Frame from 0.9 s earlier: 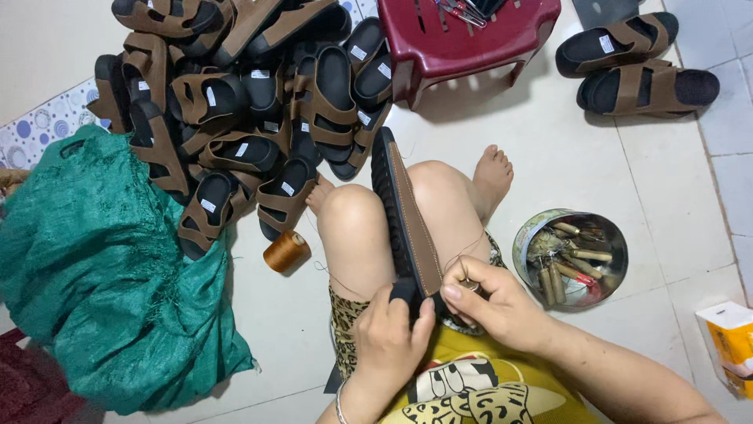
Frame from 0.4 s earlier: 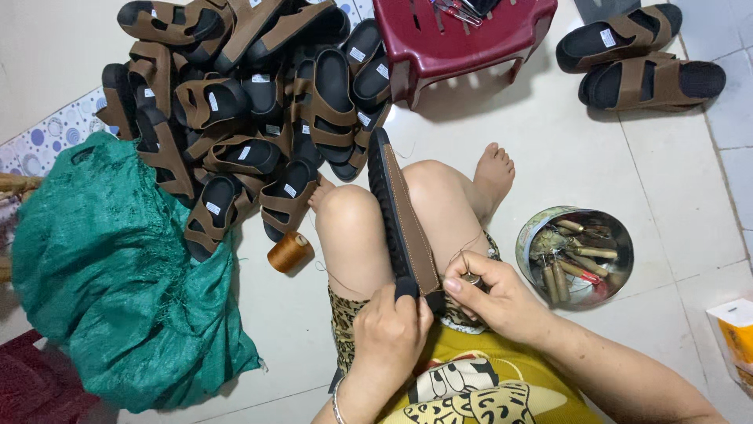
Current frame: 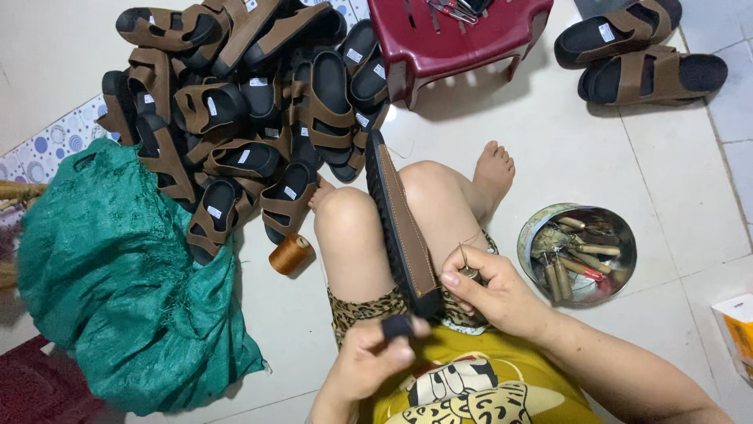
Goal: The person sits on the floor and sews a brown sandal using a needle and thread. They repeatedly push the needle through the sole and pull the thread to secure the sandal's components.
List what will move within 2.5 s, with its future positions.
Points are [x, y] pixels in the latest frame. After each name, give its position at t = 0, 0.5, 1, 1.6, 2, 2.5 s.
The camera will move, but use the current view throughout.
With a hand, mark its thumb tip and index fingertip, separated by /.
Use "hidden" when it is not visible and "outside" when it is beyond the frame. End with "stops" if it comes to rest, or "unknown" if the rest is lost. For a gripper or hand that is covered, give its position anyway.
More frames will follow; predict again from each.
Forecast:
brown sandal with black sole: [400, 221] [399, 224] [399, 224] [396, 219] [396, 218] [386, 214]
sewing awl needle: [468, 271] [467, 263] [525, 201] [446, 281] [443, 283] [428, 274]
strand of brown thread: [459, 246] [449, 247] [464, 255] [465, 250] [465, 250] [399, 283]
left hand: [411, 347]/[406, 331] [387, 276]/[362, 301] [303, 269]/[293, 262] [417, 312]/[388, 244] [427, 309]/[389, 247] [424, 303]/[387, 243]
right hand: [444, 277]/[453, 289] [445, 263]/[453, 282] [511, 214]/[503, 185] [459, 296]/[427, 277] [465, 298]/[432, 279] [427, 279]/[424, 269]

